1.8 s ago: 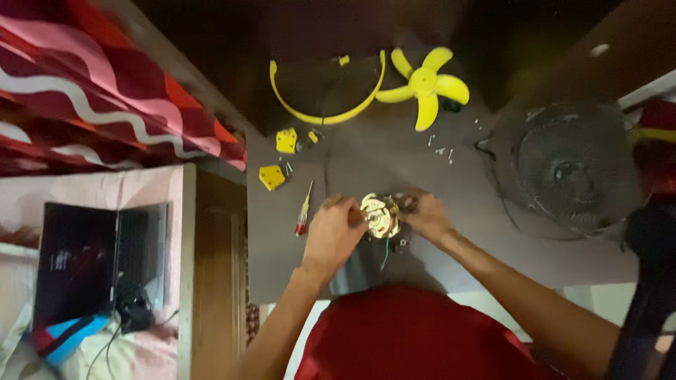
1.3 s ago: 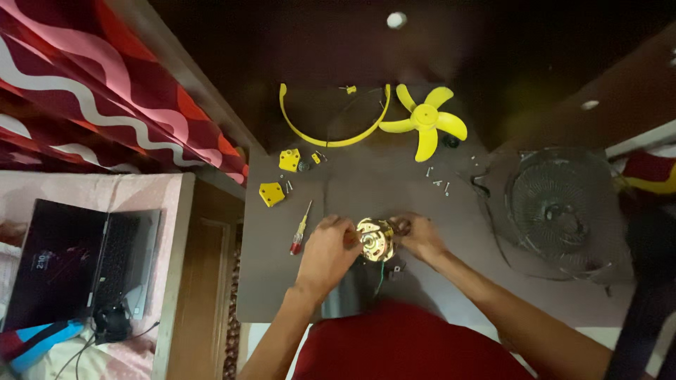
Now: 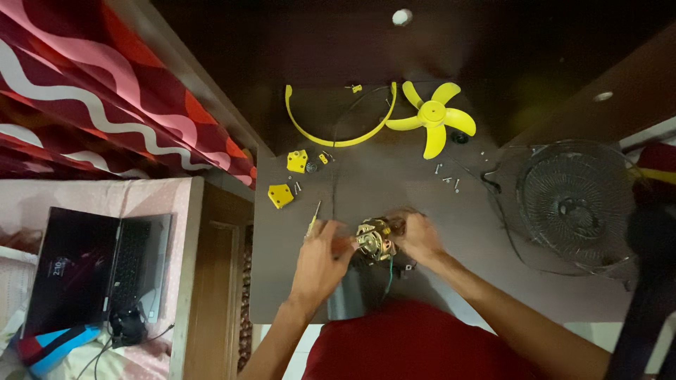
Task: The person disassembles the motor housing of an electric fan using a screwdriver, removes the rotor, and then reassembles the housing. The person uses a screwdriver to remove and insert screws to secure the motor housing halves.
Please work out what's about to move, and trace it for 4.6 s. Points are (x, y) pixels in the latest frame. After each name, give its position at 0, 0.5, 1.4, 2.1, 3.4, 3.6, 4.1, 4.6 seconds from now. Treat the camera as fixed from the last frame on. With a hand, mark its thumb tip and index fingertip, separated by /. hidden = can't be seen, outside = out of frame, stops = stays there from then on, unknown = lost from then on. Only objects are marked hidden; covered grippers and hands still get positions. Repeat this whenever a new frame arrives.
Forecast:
orange-red handled screwdriver: (343, 245) (353, 242) (384, 224) (377, 221) (406, 209) (409, 204) (412, 193) (406, 196)
brass front motor housing half: (384, 235) (390, 238) (414, 236) (408, 232) (427, 229) (422, 232) (427, 233) (434, 228)
brass rear motor housing half: (372, 241) (377, 242) (399, 235) (394, 231) (409, 226) (405, 228) (409, 238) (415, 233)
left hand: (353, 245)/(340, 230) (357, 249)/(352, 242) (382, 233)/(378, 225) (372, 229)/(369, 221) (390, 213)/(382, 209) (393, 208)/(386, 203) (398, 197)/(388, 192) (390, 201)/(381, 197)
right hand: (385, 237)/(388, 220) (391, 236)/(395, 220) (422, 238)/(424, 221) (419, 235)/(417, 217) (403, 227)/(430, 216) (409, 228)/(419, 225) (439, 232)/(417, 230) (442, 231)/(408, 225)

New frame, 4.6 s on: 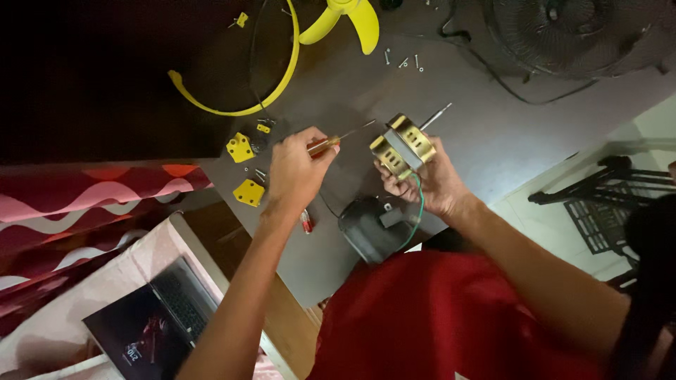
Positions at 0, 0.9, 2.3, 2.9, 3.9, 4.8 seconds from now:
orange-red handled screwdriver: (338, 139) (336, 153) (338, 146) (344, 141) (340, 146) (340, 146)
brass front motor housing half: (411, 138) (419, 158) (410, 145) (415, 146) (416, 140) (481, 130)
brass rear motor housing half: (392, 156) (397, 173) (401, 164) (402, 160) hidden hidden
stator with copper windings: (401, 148) (409, 165) (405, 159) (406, 156) (400, 152) (412, 143)
left hand: (336, 145)/(327, 145) (335, 160)/(324, 160) (339, 163)/(332, 155) (335, 166)/(327, 147) (410, 174)/(391, 126) (414, 169)/(395, 120)
right hand: (421, 136)/(381, 151) (426, 146)/(392, 168) (418, 155)/(430, 140) (415, 158)/(440, 125) (403, 157)/(425, 116) (464, 149)/(495, 111)

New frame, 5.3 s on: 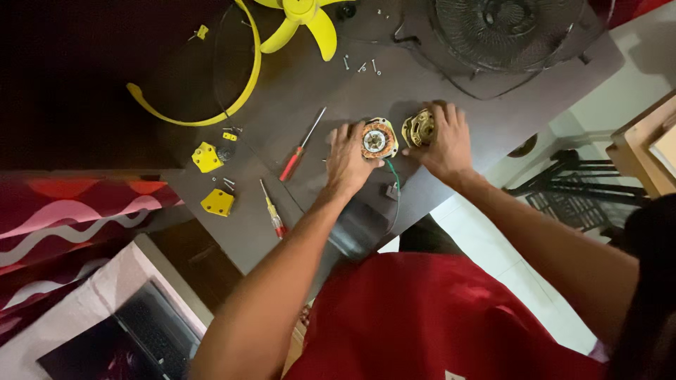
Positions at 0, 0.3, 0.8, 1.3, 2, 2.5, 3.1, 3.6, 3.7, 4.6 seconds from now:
brass rear motor housing half: hidden hidden (389, 139) (382, 139) (376, 139) (373, 139) hidden hidden hidden (367, 145)
stator with copper windings: (376, 139) (378, 142) (378, 143) (369, 147) (365, 150) (362, 152) (360, 148) (358, 149) (356, 149) (354, 154)
silver rotor with shaft: (374, 139) (376, 142) (375, 144) (367, 149) (361, 152) (359, 154) (361, 152) (358, 154) (355, 152) (384, 93)
left hand: (381, 165)/(364, 121) (382, 168)/(367, 127) (381, 166)/(369, 129) (375, 169)/(361, 131) (372, 173)/(352, 135) (369, 174)/(351, 136) (360, 161)/(352, 134) (366, 169)/(352, 137) (362, 168)/(351, 140) (365, 173)/(342, 138)
right hand: (408, 156)/(427, 106) (387, 166)/(404, 132) (394, 163)/(394, 141) (393, 164)/(395, 141) (387, 155)/(392, 143) (387, 157)/(390, 142) (361, 159)/(363, 147) (364, 161)/(361, 152) (359, 159)/(359, 150) (392, 92)/(386, 83)

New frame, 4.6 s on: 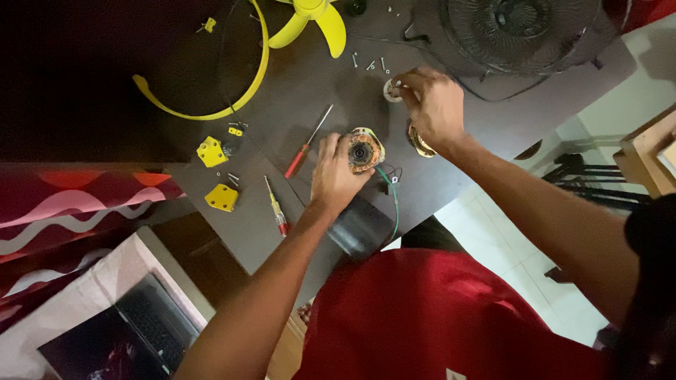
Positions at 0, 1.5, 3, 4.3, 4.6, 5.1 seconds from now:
brass rear motor housing half: (375, 144) (370, 129) (368, 155) (367, 132) (366, 132) (372, 135)
stator with copper windings: (361, 152) (340, 180) (342, 175) (341, 163) (350, 150) (372, 131)
silver rotor with shaft: (394, 91) (410, 113) stops
left hand: (372, 171)/(350, 135) (352, 198)/(331, 170) (356, 191)/(332, 165) (355, 179)/(330, 153) (361, 168)/(336, 135) (376, 152)/(365, 121)
right hand: (403, 90)/(397, 81) (391, 128)/(391, 122) (395, 152)/(389, 152) (388, 138)/(383, 140) (383, 143)/(385, 143) (388, 149)/(390, 141)

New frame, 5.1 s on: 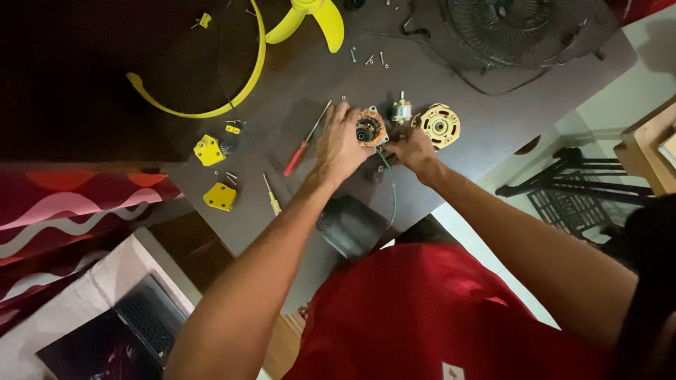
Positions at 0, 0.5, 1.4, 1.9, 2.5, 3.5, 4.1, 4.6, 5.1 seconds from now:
brass rear motor housing half: (369, 132) (369, 133) (368, 135) (368, 135) (368, 135) (345, 134) (340, 128) hidden hidden
stator with copper windings: (368, 129) (369, 131) (367, 133) (366, 132) (365, 132) (339, 133) (327, 130) (321, 137) (321, 137)
silver rotor with shaft: (401, 111) (401, 111) (401, 111) (401, 111) (401, 111) (401, 111) (392, 102) (342, 134) (329, 130)
left hand: (372, 150)/(361, 118) (370, 152)/(360, 113) (366, 156)/(360, 113) (367, 156)/(361, 116) (368, 156)/(361, 119) (348, 157)/(318, 124) (341, 151)/(319, 126) (341, 140)/(336, 134) (330, 117)/(331, 115)
right hand: (385, 147)/(387, 138) (386, 146)/(385, 140) (386, 142)/(386, 129) (386, 145)/(385, 129) (385, 145)/(384, 130) (390, 120)/(410, 110) (387, 101)/(415, 73) (361, 113)/(356, 115) (375, 138)/(377, 120)

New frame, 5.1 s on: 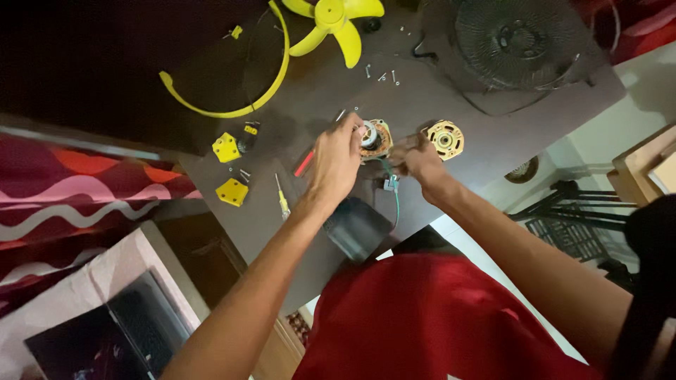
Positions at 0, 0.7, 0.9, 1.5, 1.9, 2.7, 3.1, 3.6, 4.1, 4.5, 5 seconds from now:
brass front motor housing half: (443, 140) (443, 140) (443, 140) (443, 140) (437, 142) (376, 125) (352, 139) (355, 127) (355, 118) (356, 127) (363, 140)
stator with copper windings: (374, 139) (384, 136) (384, 136) (381, 140) (375, 138) (348, 148) (357, 157) stops
silver rotor with shaft: (367, 134) (375, 138) (375, 138) (372, 141) (364, 144) (355, 146) hidden hidden hidden hidden hidden
left hand: (361, 126)/(361, 124) (372, 137)/(371, 135) (371, 138)/(369, 138) (368, 139)/(370, 132) (371, 153)/(360, 131) (343, 149)/(336, 139) (342, 141)/(335, 143) (340, 118)/(339, 130) (338, 107)/(334, 108) (346, 106)/(339, 101) (354, 125)/(351, 117)
right hand: (396, 151)/(398, 136) (360, 172)/(385, 124) (362, 173)/(384, 126) (362, 166)/(382, 130) (401, 154)/(427, 121) (386, 160)/(379, 102) (365, 168)/(349, 114) (366, 144)/(374, 89) (387, 92)/(380, 82) (377, 115)/(379, 106) (383, 136)/(382, 122)

